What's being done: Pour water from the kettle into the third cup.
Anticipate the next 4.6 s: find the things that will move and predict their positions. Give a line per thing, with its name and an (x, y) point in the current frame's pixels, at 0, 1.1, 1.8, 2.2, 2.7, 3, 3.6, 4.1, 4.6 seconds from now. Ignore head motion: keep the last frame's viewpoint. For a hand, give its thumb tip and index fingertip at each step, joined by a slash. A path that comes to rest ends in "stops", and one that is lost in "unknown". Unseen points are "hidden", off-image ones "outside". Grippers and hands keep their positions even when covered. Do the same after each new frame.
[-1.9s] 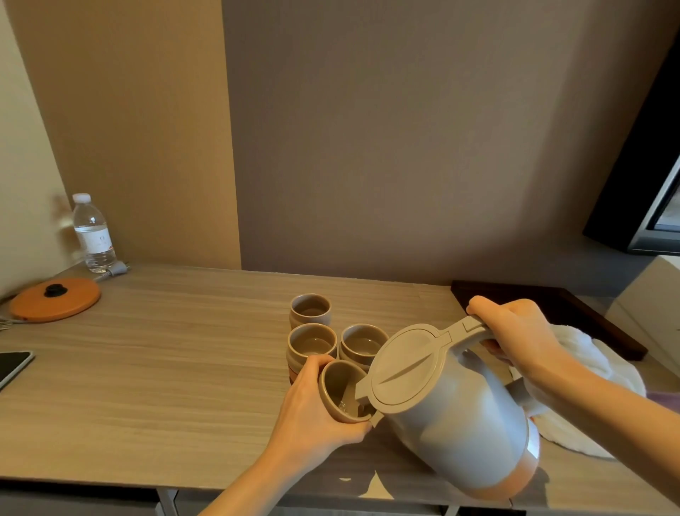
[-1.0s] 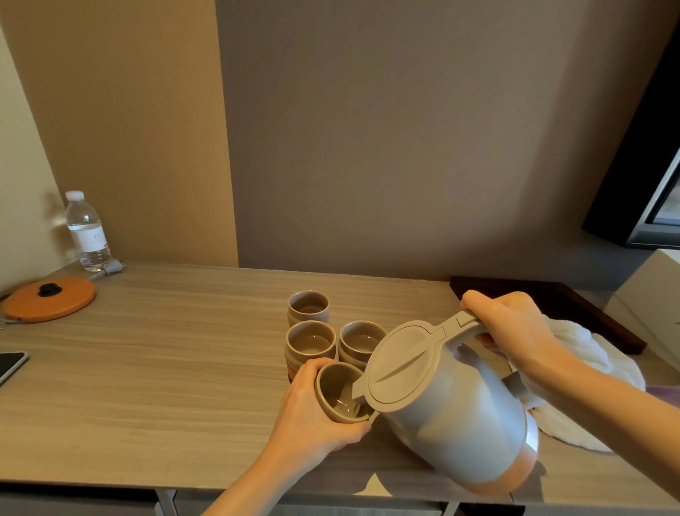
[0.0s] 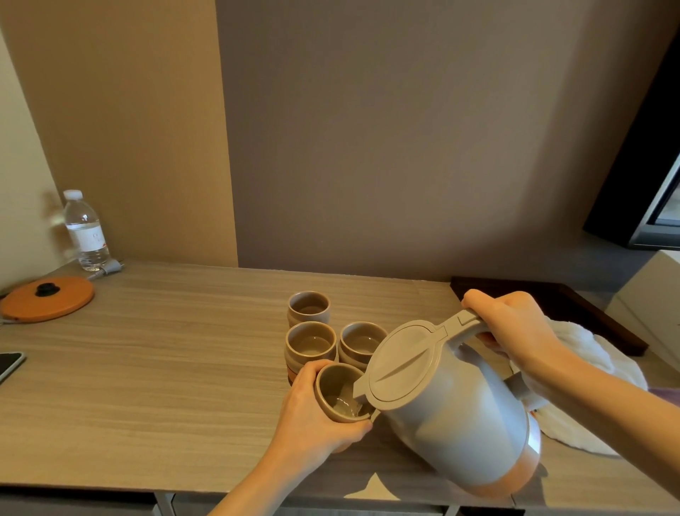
grey kettle with orange bottom: (455, 410) (451, 409) (449, 408) (449, 407) (448, 408) (446, 408) (446, 408) stops
right hand: (460, 300)/(472, 335) (455, 298)/(466, 334) (452, 297)/(461, 333) (449, 296)/(459, 330) (448, 296)/(458, 332) (447, 296)/(456, 331) (446, 297)/(456, 332) (445, 297)/(457, 330) (444, 297)/(457, 327)

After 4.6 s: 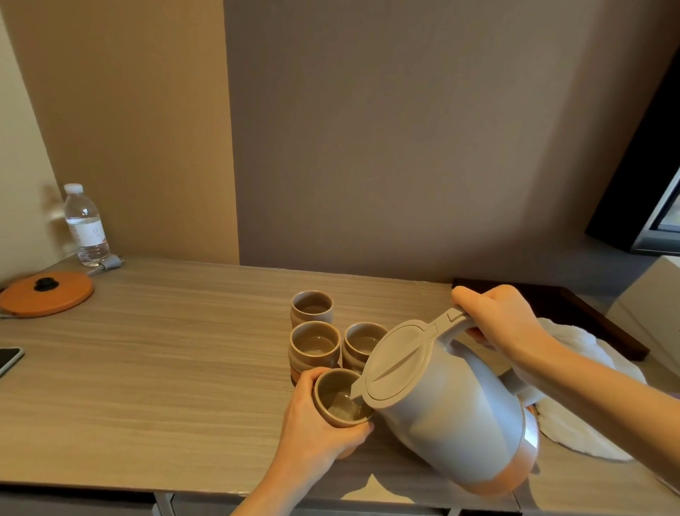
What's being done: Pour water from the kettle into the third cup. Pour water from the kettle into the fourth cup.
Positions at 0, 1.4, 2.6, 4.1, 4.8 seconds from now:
grey kettle with orange bottom: (449, 407) (444, 400) (449, 404) (469, 369) (468, 369)
grey and orange ceramic cup: (341, 406) (338, 404) (341, 401) (369, 290) (371, 307)
left hand: (379, 433)/(339, 372) (377, 429)/(334, 371) (379, 418)/(335, 362) (388, 289)/(357, 267) (379, 314)/(365, 306)
right hand: (452, 299)/(466, 329) (443, 287)/(462, 328) (469, 297)/(472, 326) (537, 298)/(527, 312) (531, 303)/(523, 318)

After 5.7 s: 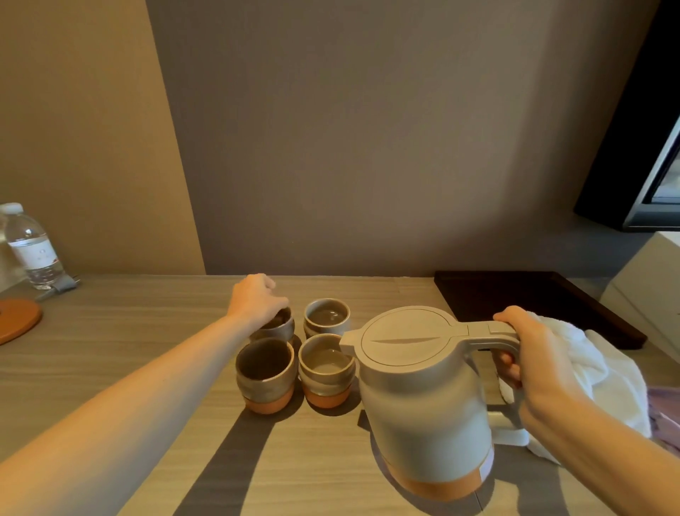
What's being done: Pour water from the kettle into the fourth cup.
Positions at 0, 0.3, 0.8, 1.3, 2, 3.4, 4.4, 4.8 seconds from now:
grey kettle with orange bottom: (425, 402) (420, 406) (413, 399) (413, 395) (424, 436) (409, 457) (415, 453) (411, 449)
grey and orange ceramic cup: (276, 325) (272, 319) (272, 322) (260, 277) (253, 380) (267, 415) (275, 441) (273, 443)
left hand: (286, 297)/(270, 285) (294, 332)/(260, 308) (293, 332)/(258, 312) (283, 272)/(243, 250) (296, 375)/(261, 326) (306, 448)/(292, 361) (325, 465)/(289, 391) (324, 469)/(288, 390)
right hand: (494, 312)/(487, 331) (491, 313)/(487, 333) (480, 310)/(474, 331) (489, 296)/(480, 318) (501, 318)/(492, 350) (449, 317)/(444, 354) (423, 305)/(434, 349) (411, 305)/(423, 349)

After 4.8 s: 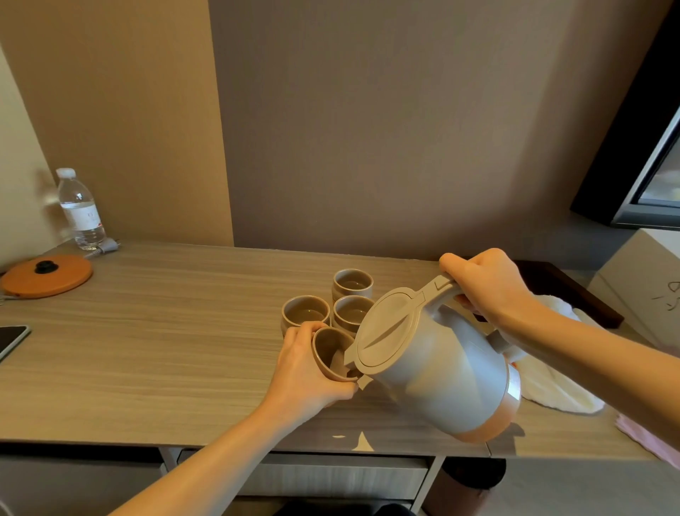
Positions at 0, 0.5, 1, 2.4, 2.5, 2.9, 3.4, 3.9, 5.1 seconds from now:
grey kettle with orange bottom: (438, 366) (435, 369) (430, 369) (424, 367) (423, 367) (424, 365) (424, 361) (421, 357) (417, 356)
grey and orange ceramic cup: (334, 356) (333, 362) (329, 364) (326, 368) (325, 368) stops
left hand: (364, 387)/(334, 329) (362, 392)/(334, 336) (358, 393)/(330, 339) (355, 397)/(329, 340) (356, 397)/(329, 339) (354, 397)/(328, 339) (356, 399)/(329, 340) (357, 397)/(324, 341) (352, 397)/(321, 344)
right hand: (443, 260)/(449, 295) (438, 266)/(447, 302) (432, 270)/(439, 304) (419, 268)/(425, 303) (419, 267)/(424, 303) (419, 265)/(429, 300) (411, 265)/(427, 298) (402, 256)/(415, 293) (397, 255)/(417, 288)

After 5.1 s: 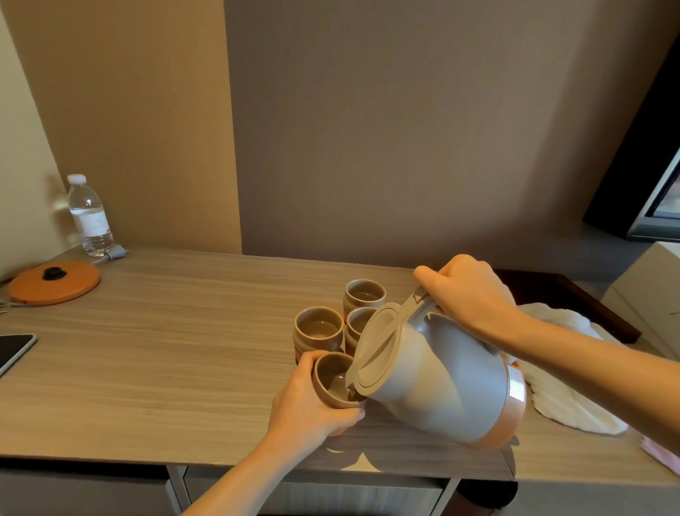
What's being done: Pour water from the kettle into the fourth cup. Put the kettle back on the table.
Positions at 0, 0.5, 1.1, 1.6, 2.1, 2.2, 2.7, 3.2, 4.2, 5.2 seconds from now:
grey kettle with orange bottom: (441, 375) (439, 374) (437, 372) (436, 373) (434, 379) (432, 380) (435, 365) (445, 329) (455, 320) (446, 331)
grey and orange ceramic cup: (338, 387) (337, 387) (335, 387) (334, 388) (330, 393) (330, 393) (327, 365) (346, 306) (330, 261) (322, 293)
left hand: (370, 415)/(338, 359) (371, 415)/(338, 359) (369, 413)/(336, 358) (368, 412)/(336, 357) (365, 413)/(331, 359) (363, 411)/(329, 359) (362, 379)/(324, 323) (369, 313)/(338, 273) (346, 263)/(316, 239) (334, 306)/(308, 280)
right hand: (419, 268)/(440, 303) (418, 267)/(435, 302) (413, 266)/(435, 299) (412, 264)/(427, 302) (422, 270)/(431, 309) (424, 274)/(435, 314) (468, 260)/(468, 290) (518, 245)/(513, 268) (520, 252)/(507, 267) (503, 268)/(491, 283)

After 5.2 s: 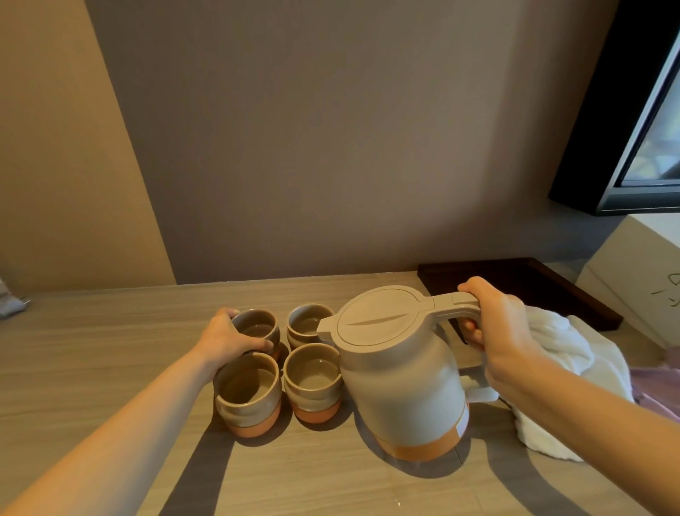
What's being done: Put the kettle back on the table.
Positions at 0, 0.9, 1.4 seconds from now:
grey kettle with orange bottom: (399, 373) (418, 377) (405, 360)
left hand: (273, 345)/(241, 315) (360, 314)/(327, 300) (370, 311)/(344, 301)
right hand: (459, 284)/(448, 303) (494, 292)/(482, 308) (476, 296)/(466, 311)

